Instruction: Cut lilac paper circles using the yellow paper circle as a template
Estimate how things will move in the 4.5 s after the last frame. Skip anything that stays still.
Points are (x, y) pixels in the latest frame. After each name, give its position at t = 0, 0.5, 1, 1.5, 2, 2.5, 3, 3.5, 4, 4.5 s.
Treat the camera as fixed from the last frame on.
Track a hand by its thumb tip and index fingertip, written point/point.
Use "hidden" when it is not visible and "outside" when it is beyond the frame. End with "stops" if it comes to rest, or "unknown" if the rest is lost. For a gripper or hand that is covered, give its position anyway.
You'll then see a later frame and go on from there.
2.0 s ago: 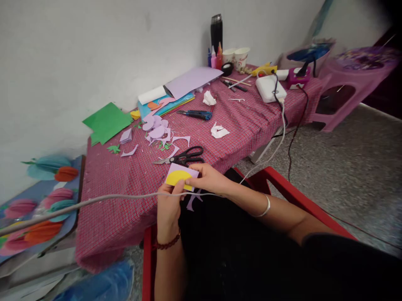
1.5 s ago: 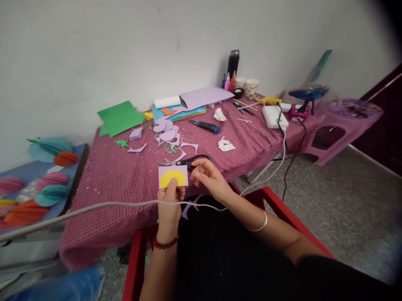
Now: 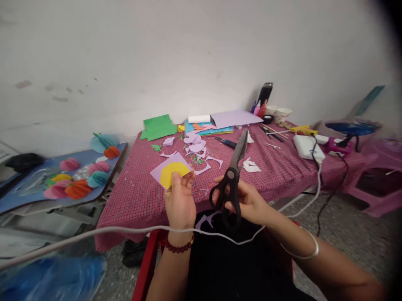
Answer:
black-handled scissors: (232, 178) (225, 182) (219, 184) (219, 185) (219, 185) (220, 185) (219, 186) (219, 188) (223, 186) (222, 186)
yellow paper semicircle template: (173, 174) (188, 164) (192, 167) (194, 167) (195, 168) (195, 168) (196, 169) (195, 169) (198, 172) (197, 173)
folded lilac paper: (171, 171) (185, 160) (189, 164) (191, 163) (192, 164) (193, 165) (193, 165) (192, 166) (196, 168) (195, 169)
left hand: (175, 171)/(183, 171) (191, 161)/(197, 161) (196, 166)/(200, 167) (198, 166)/(201, 167) (198, 166)/(202, 168) (200, 167)/(202, 168) (201, 167)/(204, 170) (200, 167)/(202, 170) (201, 172)/(207, 179) (200, 174)/(206, 181)
right hand: (223, 206)/(216, 184) (240, 215)/(219, 177) (226, 208)/(211, 182) (224, 206)/(212, 180) (225, 205)/(212, 181) (224, 206)/(212, 182) (222, 207)/(212, 183) (220, 207)/(211, 184) (229, 208)/(214, 184) (225, 206)/(214, 184)

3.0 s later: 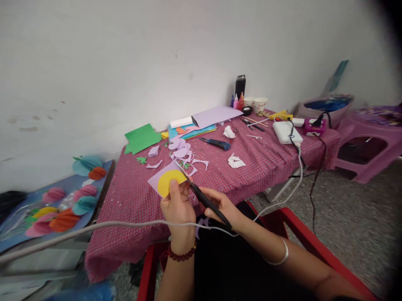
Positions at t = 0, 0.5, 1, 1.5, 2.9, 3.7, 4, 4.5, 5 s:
black-handled scissors: (199, 193) (199, 194) (202, 192) (202, 192) (201, 193) (207, 190) (206, 191) (205, 194) (206, 196)
yellow paper semicircle template: (171, 181) (170, 182) (176, 183) (176, 184) (174, 183) (173, 176) (171, 175) (168, 178) (180, 188)
folded lilac paper: (168, 178) (167, 178) (174, 179) (174, 180) (172, 179) (171, 172) (170, 171) (168, 173) (180, 184)
left hand: (176, 178)/(180, 180) (174, 178)/(179, 180) (179, 182)/(188, 187) (179, 185)/(187, 189) (178, 182)/(185, 187) (177, 179)/(179, 188) (176, 179)/(177, 191) (172, 181)/(173, 190) (184, 191)/(185, 200)
right hand: (203, 215)/(193, 191) (201, 215)/(193, 191) (209, 215)/(195, 191) (205, 214)/(196, 191) (207, 215)/(196, 192) (218, 214)/(201, 192) (217, 215)/(201, 195) (215, 217)/(199, 197) (216, 219)/(200, 196)

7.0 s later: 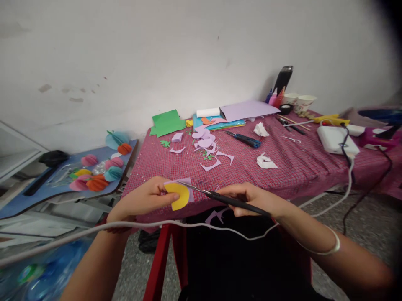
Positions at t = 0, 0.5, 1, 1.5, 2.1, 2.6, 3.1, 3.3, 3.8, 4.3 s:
black-handled scissors: (219, 197) (218, 201) (220, 203) (220, 203) (226, 204) (230, 203) (230, 205) stops
yellow paper semicircle template: (179, 195) (187, 205) (191, 206) (191, 208) (193, 213) (192, 212) (197, 214) (199, 216) stops
folded lilac paper: (182, 191) (190, 201) (194, 202) (193, 204) hidden hidden hidden hidden hidden hidden
left hand: (180, 196)/(175, 207) (190, 209)/(189, 217) (192, 209)/(191, 217) (192, 212)/(188, 220) (190, 217)/(179, 225) (193, 213)/(179, 216) (198, 216)/(190, 221) (200, 218)/(198, 221) (204, 219)/(198, 224) (204, 220)/(194, 224)
right hand: (232, 218)/(212, 197) (233, 222)/(210, 201) (232, 222)/(212, 203) (232, 221)/(214, 203) (240, 227)/(218, 202) (246, 222)/(224, 197) (245, 221)/(224, 199) (245, 222)/(225, 199) (246, 221)/(225, 201) (248, 219)/(226, 202)

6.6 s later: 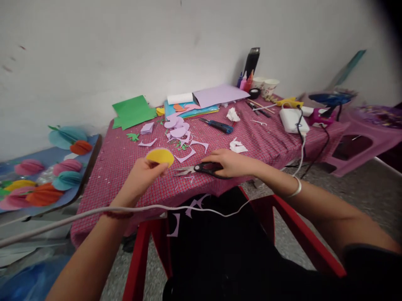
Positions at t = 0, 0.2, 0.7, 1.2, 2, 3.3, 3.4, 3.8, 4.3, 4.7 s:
black-handled scissors: (202, 169) (194, 168) stops
yellow paper semicircle template: (160, 156) (160, 136) (168, 140) (175, 150) (171, 149) (174, 154) (176, 156) (189, 102) (196, 110) (196, 110)
folded lilac paper: hidden hidden (165, 133) hidden hidden (168, 148) (167, 145) (147, 137) (150, 136) (156, 138)
lilac paper semicircle: (178, 132) (178, 132) (178, 132) (178, 132) (178, 132) (178, 132) (178, 132) (178, 132) (177, 132) (175, 125)
left hand: (168, 164)/(167, 168) (172, 144)/(171, 143) (168, 143)/(158, 126) (170, 138)/(173, 140) (168, 138)/(168, 140) (174, 147)/(168, 147) (170, 146)/(164, 147) (151, 138)/(149, 137) (152, 135)/(150, 137) (162, 135)/(162, 135)
right hand: (215, 172)/(200, 164) (204, 167)/(192, 162) (169, 138)/(171, 140) (174, 136)/(176, 142) (173, 137)/(176, 143) (175, 136)/(172, 141) (173, 143)/(170, 145) (189, 99)/(188, 97) (180, 133)/(179, 129) (178, 123)/(181, 124)

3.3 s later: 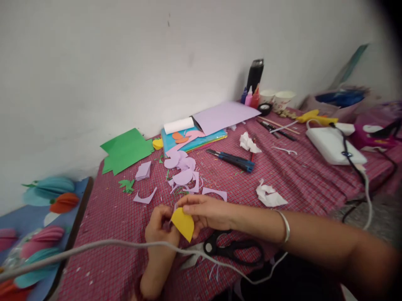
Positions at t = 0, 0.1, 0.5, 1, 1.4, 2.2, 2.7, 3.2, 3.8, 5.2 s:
yellow paper semicircle template: (183, 223) (187, 225) (193, 135) (201, 141) stops
folded lilac paper: (174, 218) (173, 215) (144, 201) (147, 197) (156, 201) (149, 208) (132, 202) hidden hidden hidden
lilac paper semicircle: (183, 177) (183, 177) (183, 177) (182, 178) (179, 176) (154, 213) (142, 208) (133, 203) (152, 173) hidden
lilac paper semicircle: hidden hidden hidden hidden hidden hidden hidden (164, 163) (170, 163) (155, 172)
large curved lilac paper offcut: (198, 222) (198, 222) (198, 222) (198, 222) (198, 222) (198, 222) (192, 224) (176, 251) (170, 224) (170, 224)
thin curved lilac paper offcut: (194, 186) (194, 186) (194, 186) (194, 186) (194, 186) (194, 186) (169, 200) (173, 212) (175, 206) (175, 206)
left hand: (183, 214)/(174, 216) (177, 214)/(169, 222) (149, 203)/(146, 200) (150, 196)/(147, 196) (164, 196)/(164, 193) (158, 214)/(162, 193) (136, 199)/(140, 201) (144, 197)/(145, 191) (145, 165)/(154, 163) (151, 165)/(160, 162)
right hand: (184, 211)/(179, 207) (183, 222)/(177, 214) (193, 136)/(192, 134) (187, 180)/(184, 174) (184, 174)/(188, 175) (176, 190)/(166, 175) (177, 214)/(171, 213) (187, 231)/(180, 232) (174, 165)/(176, 162) (171, 146)/(175, 149)

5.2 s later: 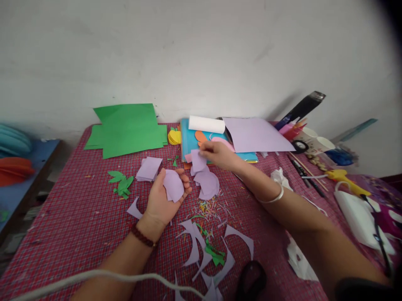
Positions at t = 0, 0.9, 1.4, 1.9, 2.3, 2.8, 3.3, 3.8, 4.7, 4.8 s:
lilac paper semicircle: (198, 161) (173, 189) hidden hidden hidden hidden hidden hidden hidden hidden
lilac paper semicircle: (209, 183) (209, 184) (176, 188) (175, 189) (176, 189) hidden hidden hidden hidden hidden
lilac paper semicircle: hidden hidden (206, 181) (205, 181) (206, 182) (180, 189) (173, 184) hidden hidden hidden
lilac paper semicircle: hidden hidden hidden hidden hidden hidden (204, 187) (175, 186) hidden hidden
lilac paper semicircle: hidden hidden hidden hidden hidden hidden hidden (209, 185) (177, 183) (180, 190)
left hand: (166, 170)/(181, 172) (178, 176)/(186, 175) (168, 171)/(186, 171) (174, 174)/(186, 174) (175, 174)/(187, 175) (176, 172)/(194, 175) (170, 172)/(184, 172) stops
right hand: (199, 153)/(202, 158) (211, 174)/(212, 176) (204, 178)/(205, 170) (206, 185)/(203, 175) (208, 182)/(203, 178) (186, 172)/(186, 168) (211, 191)/(200, 190) (195, 174)/(193, 169) (193, 172)/(190, 171) (198, 175)/(197, 171)

